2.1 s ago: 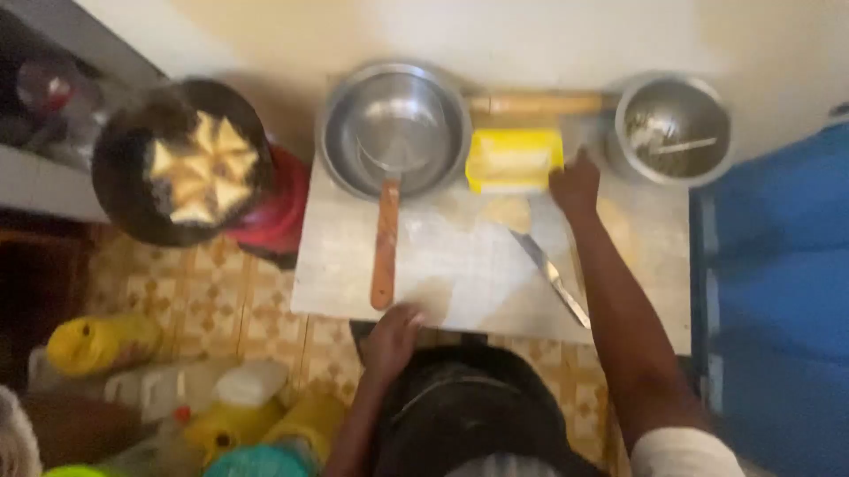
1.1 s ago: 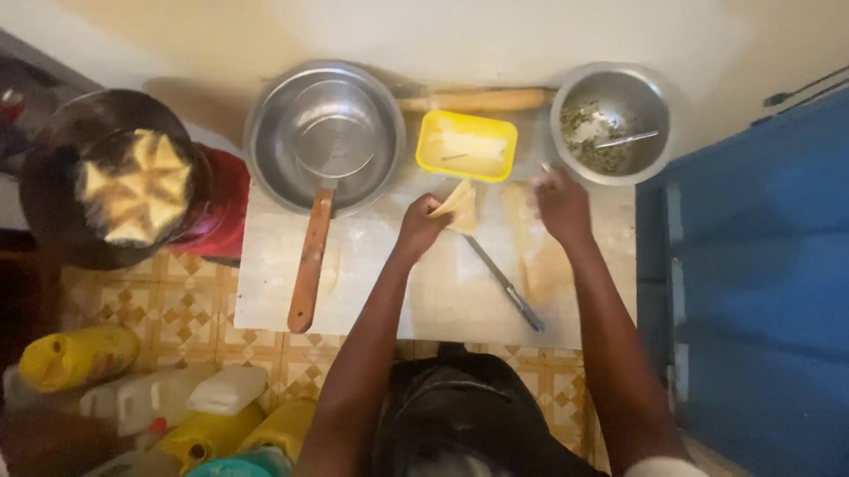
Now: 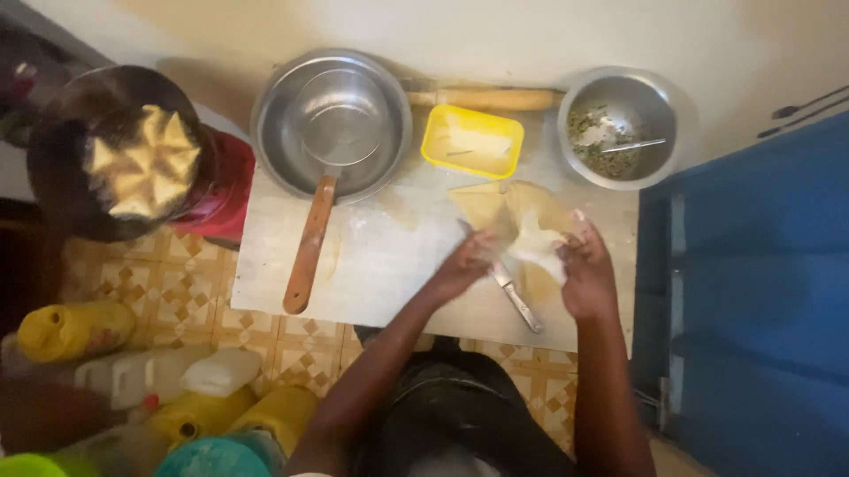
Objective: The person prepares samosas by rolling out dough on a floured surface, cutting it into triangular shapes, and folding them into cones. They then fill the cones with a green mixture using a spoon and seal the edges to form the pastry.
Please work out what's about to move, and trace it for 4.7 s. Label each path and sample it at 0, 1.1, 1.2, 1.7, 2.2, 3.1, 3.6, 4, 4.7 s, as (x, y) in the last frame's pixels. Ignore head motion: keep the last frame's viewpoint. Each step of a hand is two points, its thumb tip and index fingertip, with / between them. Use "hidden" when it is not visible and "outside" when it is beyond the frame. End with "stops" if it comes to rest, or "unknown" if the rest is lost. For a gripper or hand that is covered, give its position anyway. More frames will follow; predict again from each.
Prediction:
thin dough wrapper: (528, 244) (395, 274) (386, 277) (388, 282) (393, 280) (391, 283) (393, 281) stops
left hand: (496, 269)/(490, 229) (370, 290)/(354, 263) (365, 288)/(349, 262) (368, 292)/(351, 266) (384, 295)/(381, 279) (392, 313)/(391, 295) stops
right hand: (563, 252)/(579, 216) (426, 262)/(451, 231) (417, 280)/(425, 251) (422, 297)/(418, 278) (404, 300)/(411, 271) (395, 145)/(432, 145) (421, 244)/(421, 224) (416, 312)/(414, 291) (440, 214)/(456, 184)

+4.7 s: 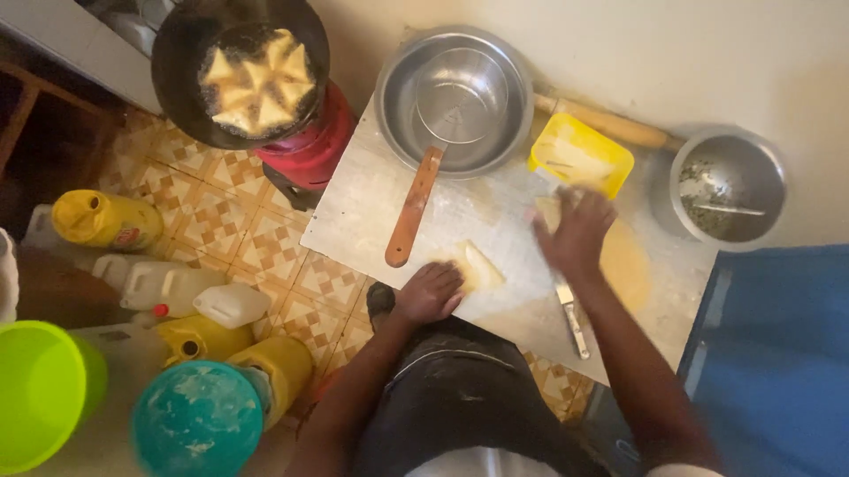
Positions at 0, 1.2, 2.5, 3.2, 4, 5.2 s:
left hand: (465, 297)/(463, 282) (465, 296)/(462, 283) (466, 298)/(462, 285) (461, 287)/(458, 282) (474, 274)/(468, 280) (469, 272)/(470, 259)
right hand: (536, 215)/(561, 192) (468, 280)/(466, 256) (481, 298)/(477, 273) (487, 314)/(489, 292) (479, 270)/(506, 254) (485, 283)/(505, 251)

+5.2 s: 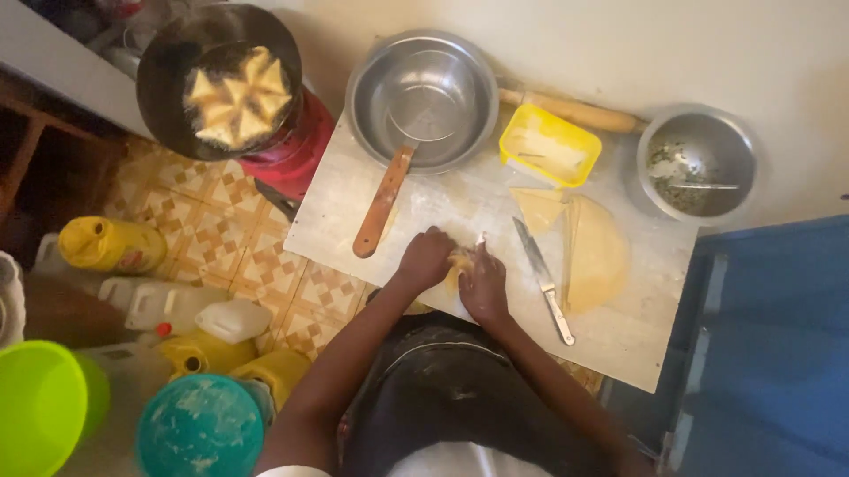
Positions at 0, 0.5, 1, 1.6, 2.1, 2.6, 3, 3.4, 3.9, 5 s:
kitchen knife: (545, 281) (545, 281) (545, 281) (545, 281) (545, 281) (545, 281) (545, 281) (533, 257) (549, 286) (472, 244)
thin dough wrapper: (460, 262) (528, 234) (536, 208) stops
thin dough wrapper: hidden hidden hidden (604, 260) (481, 272) (451, 257) (445, 258) (459, 257) (471, 264) (459, 264)
left hand: (450, 264)/(450, 252) (508, 238)/(521, 238) (485, 252)/(501, 239) (529, 301)/(529, 252) (453, 292)/(449, 277) (422, 264)/(412, 236) (421, 259)/(412, 231) (426, 288)/(419, 266) (484, 237)/(479, 219) (428, 233)/(434, 235)
right hand: (462, 272)/(480, 240) (533, 244)/(548, 221) (618, 199)/(615, 187) (621, 245)/(655, 210) (512, 260)/(534, 238) (482, 251)/(488, 238) (468, 277)/(467, 265) (538, 261)/(551, 240) (544, 323)/(555, 304) (504, 260)/(482, 238)

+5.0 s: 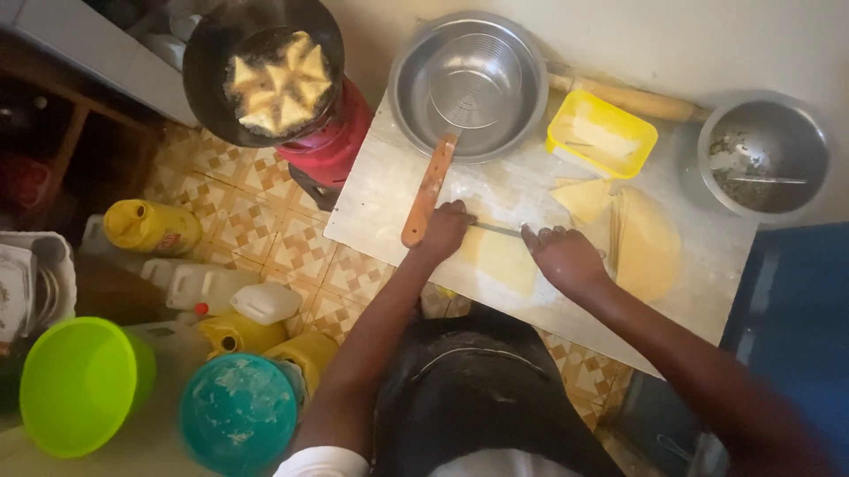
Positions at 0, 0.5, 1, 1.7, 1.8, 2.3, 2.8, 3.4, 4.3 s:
kitchen knife: (520, 235) (521, 236) (516, 246) (521, 242) (524, 244) (526, 277) (535, 305) (571, 242) (571, 242)
thin dough wrapper: (497, 254) (500, 256) (498, 251) (508, 259) (508, 260) (510, 254) (513, 257) (486, 226) (490, 249)
left hand: (467, 222)/(473, 224) (466, 224)/(472, 220) (461, 222)/(467, 221) (511, 233)/(514, 232) (512, 233)/(512, 232) (509, 233)/(515, 229) (505, 236)/(521, 227) (496, 262)/(513, 250) (465, 238)/(450, 212)
right hand: (552, 252)/(529, 229) (559, 257)/(539, 238) (548, 289)/(550, 264) (541, 285)/(549, 274) (544, 301)/(544, 273) (525, 340)/(541, 312) (514, 355)/(539, 333) (527, 225)/(529, 202) (505, 227)/(496, 204)

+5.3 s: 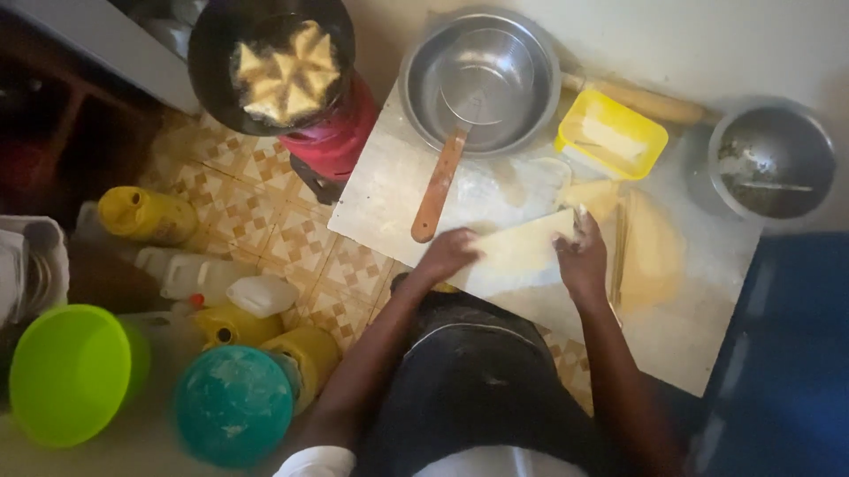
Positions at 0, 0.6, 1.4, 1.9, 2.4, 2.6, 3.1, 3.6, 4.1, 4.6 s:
kitchen knife: hidden (596, 283) (494, 273) (519, 292) (537, 312) (567, 309) (587, 265) stops
thin dough wrapper: (520, 246) (508, 242) (515, 239) (514, 240) (489, 236) (489, 236) (489, 236) (490, 242) (502, 239) (493, 244)
left hand: (484, 256)/(481, 238) (450, 247)/(451, 234) (456, 247)/(454, 229) (454, 245)/(456, 230) (433, 235)/(432, 236) (439, 239)/(436, 241) (422, 233)/(413, 211) (451, 245)/(456, 224) (477, 248)/(471, 226) (467, 244)/(465, 226)
right hand: (556, 240)/(585, 210) (589, 325)/(609, 301) (503, 301)/(503, 276) (538, 334)/(535, 299) (541, 368)/(548, 316) (582, 347)/(577, 309) (551, 274)/(570, 253) (528, 239)/(549, 211) (529, 229)/(551, 203) (504, 261)/(500, 245)

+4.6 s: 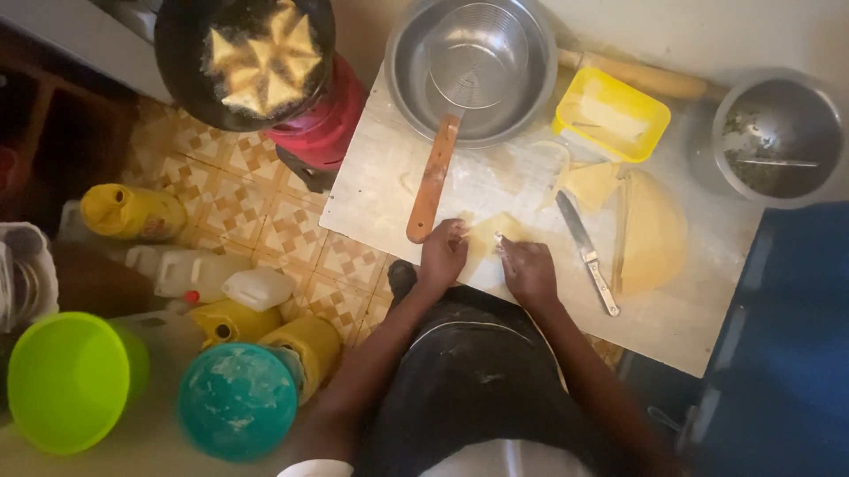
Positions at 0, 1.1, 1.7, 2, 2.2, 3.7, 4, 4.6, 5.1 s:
left hand: (465, 239)/(462, 221) (495, 272)/(499, 263) (492, 272)/(492, 264) (494, 272)/(491, 264) (494, 273)/(491, 264) (498, 270)/(496, 262) stops
right hand: (502, 256)/(499, 239) (512, 245)/(516, 218) (545, 97)/(569, 105) (546, 92)/(575, 105) (549, 94)/(572, 112) (559, 189)/(572, 171) (513, 247)/(513, 229) (533, 269)/(529, 246) (530, 275)/(529, 253)

